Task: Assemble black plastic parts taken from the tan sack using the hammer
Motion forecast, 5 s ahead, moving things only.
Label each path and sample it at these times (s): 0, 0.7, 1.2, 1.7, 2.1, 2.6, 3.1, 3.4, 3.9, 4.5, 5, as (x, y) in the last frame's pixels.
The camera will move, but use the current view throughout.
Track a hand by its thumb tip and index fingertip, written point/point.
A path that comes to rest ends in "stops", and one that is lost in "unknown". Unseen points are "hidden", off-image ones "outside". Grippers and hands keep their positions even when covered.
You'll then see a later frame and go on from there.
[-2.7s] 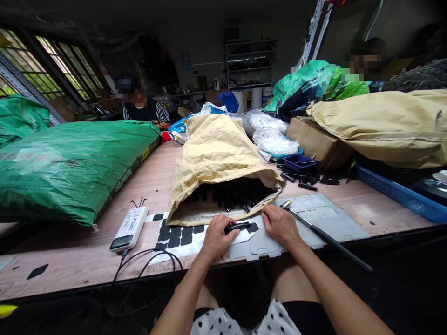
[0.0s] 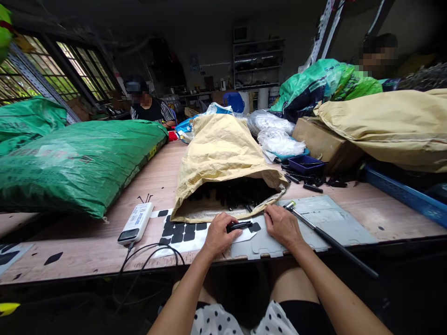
small hammer with black grip: (329, 238) (332, 237) (276, 244) (269, 246) (314, 237) (323, 235) stops
black plastic part: (240, 225) (239, 227) (241, 227) (239, 227) (240, 227) (238, 226) (229, 222) (232, 222) (242, 222) (238, 223) (236, 224)
left hand: (240, 229)/(239, 225) (239, 231)/(238, 226) (240, 232)/(239, 226) (241, 231)/(240, 226) (239, 232)/(240, 226) (239, 228)/(240, 226) (235, 220)/(231, 219) (238, 224)/(236, 220) (242, 226)/(244, 220) (238, 226)/(241, 225) (239, 225)/(240, 223)
right hand: (268, 213)/(267, 215) (307, 217)/(310, 219) (262, 232)/(257, 219) (259, 235)/(249, 221) (296, 221)/(290, 207) (276, 220)/(271, 209) (241, 231)/(234, 225) (243, 221)/(237, 215) (246, 225)/(243, 220) (242, 222)/(247, 230) (260, 213)/(260, 213)

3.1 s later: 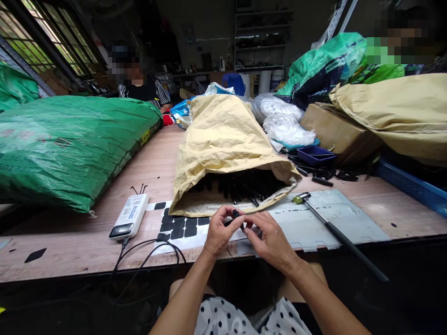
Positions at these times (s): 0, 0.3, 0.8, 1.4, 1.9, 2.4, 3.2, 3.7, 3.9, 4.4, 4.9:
small hammer with black grip: (337, 234) (337, 234) (337, 234) (337, 234) (337, 234) (337, 234) (337, 234) (337, 234) (339, 235) (344, 239) (288, 250)
black plastic part: (236, 219) (239, 219) (249, 218) (245, 219) (243, 220) (255, 287) hidden hidden hidden hidden hidden
black plastic part: hidden hidden hidden hidden hidden hidden hidden (240, 209) (249, 224) (246, 222) (242, 223)
left hand: (243, 217)/(238, 215) (246, 220)/(243, 216) (249, 222)/(251, 216) (244, 221)/(247, 220) (246, 221)/(247, 219) (257, 298)/(258, 287) (233, 193)/(230, 196) (238, 214)/(237, 212) (246, 230)/(246, 227) (249, 227)/(248, 222) (249, 225)/(248, 225)
right hand: (249, 228)/(242, 222) (253, 219)/(246, 211) (255, 222)/(250, 216) (249, 218)/(255, 227) (269, 208)/(267, 207) (269, 210)/(267, 208) (271, 210)/(267, 208) (277, 206)/(272, 205) (305, 205)/(304, 201) (318, 216)/(318, 212) (270, 236)/(255, 219)

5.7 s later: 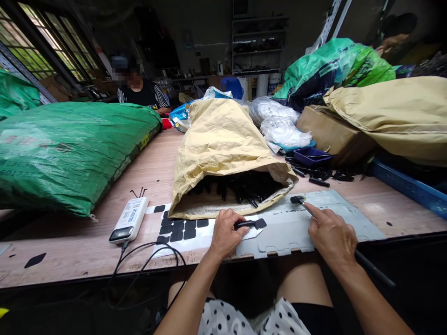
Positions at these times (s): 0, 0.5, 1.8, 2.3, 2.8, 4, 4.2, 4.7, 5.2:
left hand: (246, 227)/(247, 222) (246, 223)/(247, 220) (246, 223)/(249, 221) (245, 222)/(248, 223) (244, 221)/(247, 226) (244, 220)/(241, 235) (244, 221)/(245, 229) (244, 222)/(244, 232) (244, 222)/(247, 230)
right hand: (317, 218)/(307, 204) (255, 223)/(257, 221) (251, 221)/(256, 229) (250, 222)/(254, 228) (248, 226)/(255, 229) (249, 229)/(250, 224) (250, 228)/(250, 223) (248, 230)/(250, 232) (263, 220)/(258, 213)

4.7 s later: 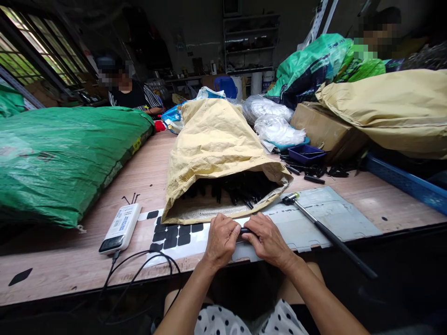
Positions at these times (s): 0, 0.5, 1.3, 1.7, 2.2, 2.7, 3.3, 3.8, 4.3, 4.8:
small hammer with black grip: (326, 233) (326, 233) (326, 233) (326, 233) (326, 233) (326, 233) (339, 235) (280, 255) (292, 253) (326, 231)
black plastic part: hidden hidden hidden hidden (233, 204) (237, 225) (238, 224) (234, 224) (237, 225) (238, 222)
left hand: (239, 226)/(239, 236) (238, 226)/(242, 233) (255, 295)/(258, 282) (229, 205)/(238, 200) (232, 208)/(237, 204) (243, 229)/(241, 223) (240, 229)/(240, 224) (241, 228)/(238, 227) (239, 229)/(240, 223) (239, 224)/(241, 222)
right hand: (244, 233)/(246, 235) (257, 223)/(252, 216) (260, 216)/(255, 217) (259, 217)/(254, 219) (259, 216)/(254, 218) (265, 214)/(260, 214) (314, 214)/(319, 217) (265, 242)/(246, 222) (277, 236)/(261, 217) (302, 213)/(298, 203)

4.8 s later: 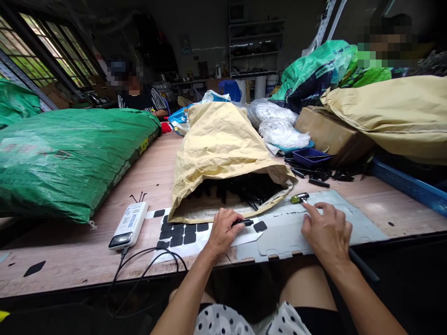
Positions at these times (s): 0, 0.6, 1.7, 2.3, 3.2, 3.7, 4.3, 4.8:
black plastic part: hidden hidden hidden hidden hidden hidden (224, 202) (244, 227)
left hand: (244, 224)/(245, 222) (242, 222)/(246, 225) (242, 221)/(242, 228) (241, 221)/(243, 227) (258, 294)/(258, 289) (269, 262)/(266, 268) (230, 206)/(227, 205) (246, 231)/(244, 227)
right hand: (307, 215)/(302, 205) (247, 222)/(243, 224) (245, 223)/(250, 228) (276, 204)/(278, 200) (304, 202)/(310, 200) (304, 202)/(310, 200) (304, 203)/(310, 200) (309, 209)/(315, 208)

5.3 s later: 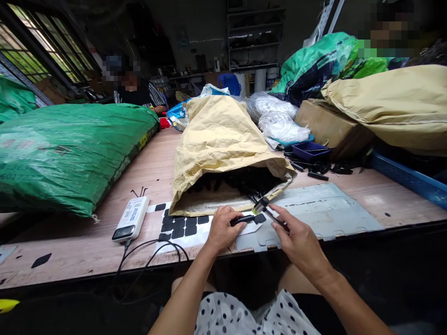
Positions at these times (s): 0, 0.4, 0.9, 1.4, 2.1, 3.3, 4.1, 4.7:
small hammer with black grip: (293, 234) (285, 242) (305, 239) (334, 227) stops
left hand: (245, 222)/(246, 217) (244, 221)/(247, 218) (243, 222)/(244, 217) (240, 223)/(242, 218) (241, 221)/(242, 217) (240, 215)/(241, 225) (249, 228)/(250, 224) (270, 289)/(268, 275)
right hand: (279, 222)/(271, 206) (272, 232)/(254, 215) (294, 219)/(282, 202) (310, 208)/(305, 197) (249, 217)/(251, 220) (250, 217)/(253, 223) (269, 203)/(262, 210) (268, 203)/(261, 211)

